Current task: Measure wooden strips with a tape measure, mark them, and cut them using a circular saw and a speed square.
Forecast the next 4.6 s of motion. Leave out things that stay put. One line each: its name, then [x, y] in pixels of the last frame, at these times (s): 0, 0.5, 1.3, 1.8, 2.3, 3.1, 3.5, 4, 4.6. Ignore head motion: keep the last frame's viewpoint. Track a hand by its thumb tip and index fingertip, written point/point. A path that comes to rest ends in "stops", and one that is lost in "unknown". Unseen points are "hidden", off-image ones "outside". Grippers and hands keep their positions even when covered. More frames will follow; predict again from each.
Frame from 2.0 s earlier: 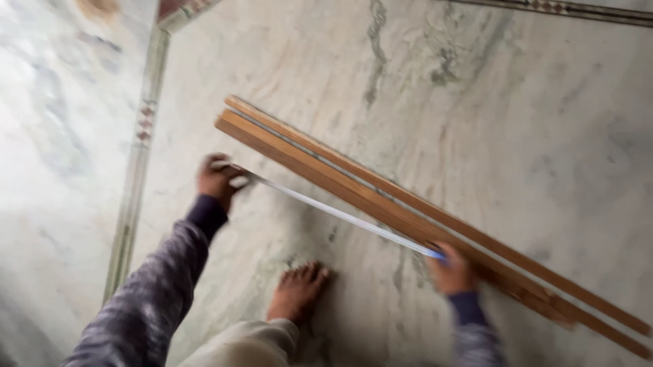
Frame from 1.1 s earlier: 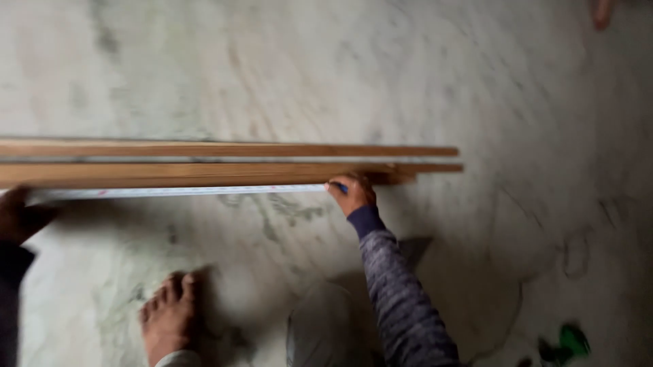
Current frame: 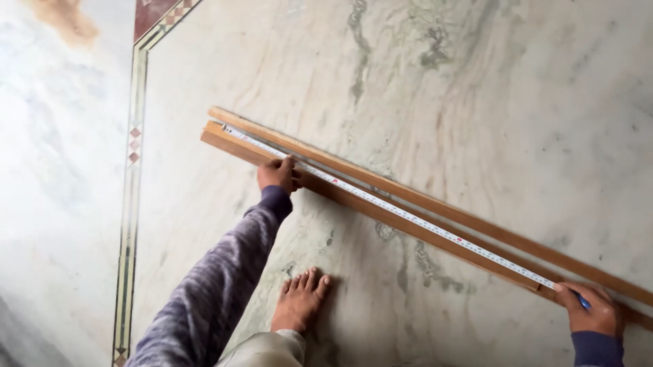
blue tape measure: [580, 299] [555, 275] [568, 342] [476, 358] [471, 336] stops
pair of shorter wooden strips: [367, 209] [367, 209] [367, 209] [363, 199] [342, 198] [331, 194] [343, 172] [300, 175] [290, 176]
bundle of longer wooden strips: [418, 204] [418, 204] [418, 204] [418, 204] [418, 204] [380, 190] [374, 162] [352, 102] [352, 102]
left hand: [287, 155]/[292, 164] [292, 231]/[285, 227] [306, 284]/[309, 270] [340, 208]/[364, 175] [335, 193]/[351, 182] [323, 197]/[336, 185] [322, 173]/[333, 160] [293, 169]/[307, 154] [269, 182]/[291, 169]
right hand: [555, 286]/[560, 286] [536, 267]/[545, 263] [550, 327]/[561, 321] [452, 345]/[486, 328] [509, 297]/[536, 293] [447, 251]/[452, 236] [439, 218]/[445, 203] [437, 202]/[438, 187] [403, 209]/[404, 185]

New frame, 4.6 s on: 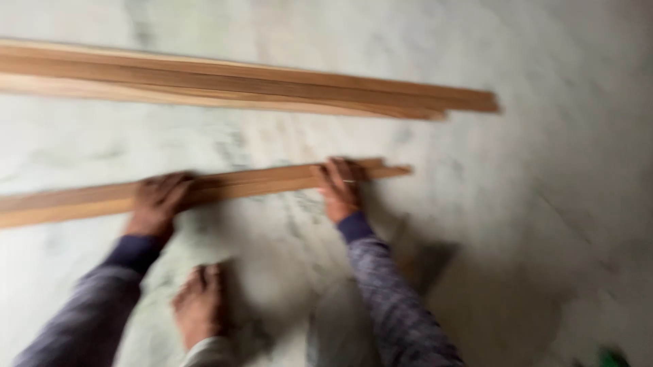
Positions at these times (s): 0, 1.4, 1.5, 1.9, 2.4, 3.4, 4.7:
pair of shorter wooden strips: [194, 191] [165, 228] [166, 243] [224, 211] [209, 247] [213, 267] [213, 268]
small wooden block: [459, 306] [459, 306] [459, 306] [459, 306] [447, 307] [342, 221] [342, 221]
left hand: [170, 204]/[192, 183] [267, 258]/[276, 256] [279, 273]/[283, 269] [252, 265]/[249, 245] [219, 256]/[216, 234] [275, 305]/[286, 283] [278, 303]/[289, 281]
right hand: [323, 188]/[316, 166] [241, 267]/[231, 250] [210, 289]/[208, 240] [446, 293]/[468, 266] [435, 317]/[451, 286] [381, 238]/[386, 220] [371, 232]/[380, 215]

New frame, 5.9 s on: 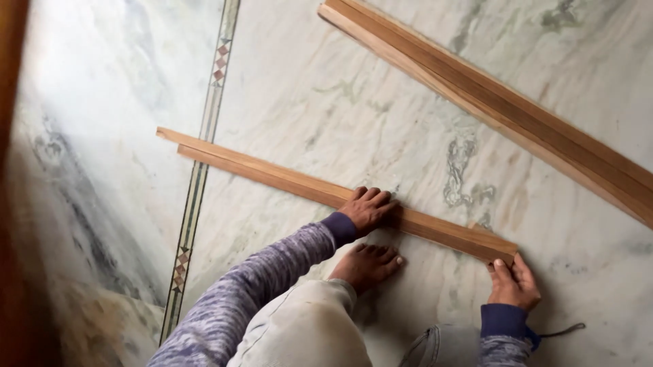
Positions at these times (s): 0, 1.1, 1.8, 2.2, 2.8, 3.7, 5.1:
pair of shorter wooden strips: [342, 199] [361, 216] [378, 211] [388, 208] [387, 206] [405, 200] [402, 205]
small wooden block: [482, 230] [482, 230] [482, 230] [482, 230] [482, 230] [500, 275] [504, 246]
left hand: [380, 221]/[397, 200] [379, 240]/[402, 227] [379, 232]/[404, 202] [382, 231]/[406, 197] [380, 228]/[404, 198] [384, 215]/[405, 189] [384, 219]/[406, 191]
right hand: [499, 263]/[513, 252] [559, 289]/[544, 273] [532, 278]/[542, 270] [524, 285]/[530, 278] [518, 286]/[524, 279] [497, 294]/[577, 285] outside

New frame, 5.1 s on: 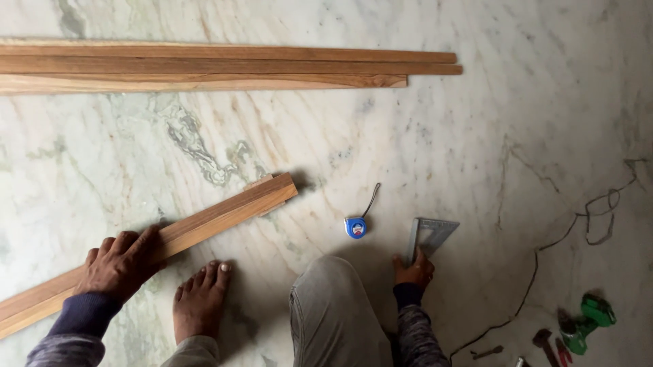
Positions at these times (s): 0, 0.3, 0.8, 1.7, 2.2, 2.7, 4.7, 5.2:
pair of shorter wooden strips: [143, 253] [89, 256] stops
grey metal speed square: [430, 236] [424, 232] [578, 332] [347, 160] [299, 201] [282, 287] stops
yellow circular saw: hidden hidden outside [395, 328] [382, 328] hidden [405, 345] [405, 340]
left hand: [160, 266]/[153, 223] [168, 273]/[149, 217] [299, 251]/[293, 181] [226, 109]/[247, 89] [224, 154]/[234, 146] [293, 204]/[294, 188] [390, 168]/[387, 213] [392, 217]/[401, 213]
right hand: [393, 258]/[420, 247] [402, 254]/[407, 250] [332, 255]/[339, 247] [448, 240]/[445, 238] [479, 285]/[473, 280] unknown

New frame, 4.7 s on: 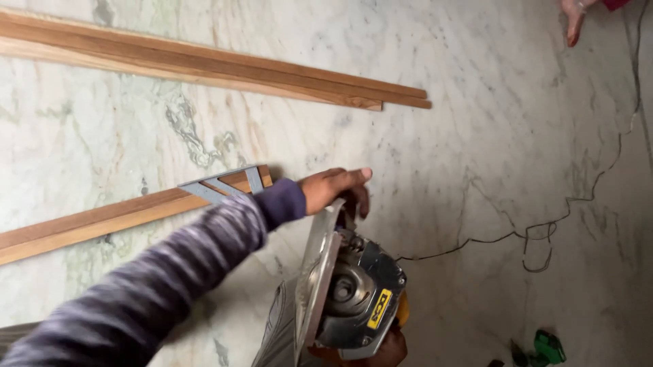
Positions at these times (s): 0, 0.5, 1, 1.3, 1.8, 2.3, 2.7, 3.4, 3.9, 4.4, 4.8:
pair of shorter wooden strips: [117, 216] [117, 216] [117, 216] [117, 216] [107, 232] [116, 219] [110, 215] [17, 231] outside outside outside
grey metal speed square: [231, 186] [231, 186] [231, 186] [231, 186] [254, 205] [254, 200] [251, 198] [219, 204] [213, 204] [213, 201] [219, 201]
yellow circular saw: [352, 291] [354, 293] [323, 314] [332, 275] [337, 201] [323, 194] [317, 195] [293, 203] [286, 198] [278, 182] [278, 147]
left hand: [365, 166]/[363, 209] [362, 206]/[373, 207] [357, 274]/[360, 268] [324, 167]/[335, 139] [227, 220]/[230, 172] [223, 212]/[229, 176] [219, 204]/[225, 176] [219, 196]/[224, 179] [219, 200]/[223, 180] [218, 205]/[222, 180] [213, 202]/[219, 181]

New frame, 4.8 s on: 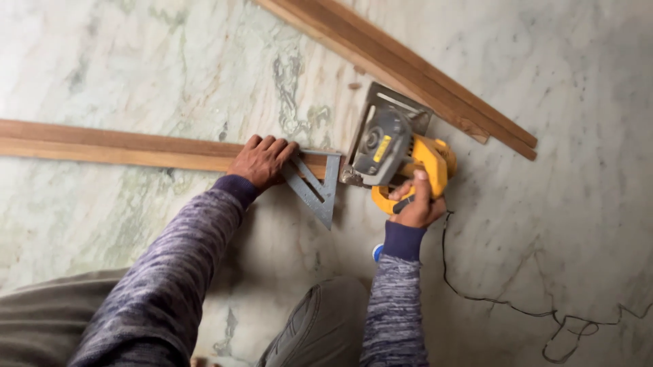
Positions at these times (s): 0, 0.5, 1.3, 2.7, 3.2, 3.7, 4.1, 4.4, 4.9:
blue tape measure: [379, 253] [379, 253] [379, 253] [379, 253] [379, 253] [379, 253] [379, 253] [379, 253] [395, 243]
pair of shorter wooden strips: [153, 151] [272, 177] [272, 177] outside [189, 157] [188, 153] [202, 154] [197, 154] [188, 154]
grey metal speed square: [314, 183] [324, 170] [72, 212] [94, 254] stops
yellow circular saw: [398, 151] [474, 188] [510, 208] stops
left hand: [279, 160]/[294, 141] [293, 149]/[294, 133] [246, 218]/[260, 199] [251, 212]/[255, 202] [220, 172]/[225, 130] [187, 155]/[226, 128] [172, 160]/[217, 130] [161, 161]/[208, 130] [182, 185]/[216, 123]
right hand: [423, 174]/[413, 179] [486, 226]/[477, 222] [311, 177]/[315, 158] [234, 147]/[274, 113] [367, 178]/[369, 164] [365, 166]/[368, 162] [362, 165]/[366, 161] [362, 171]/[367, 167] [374, 233]/[397, 226]

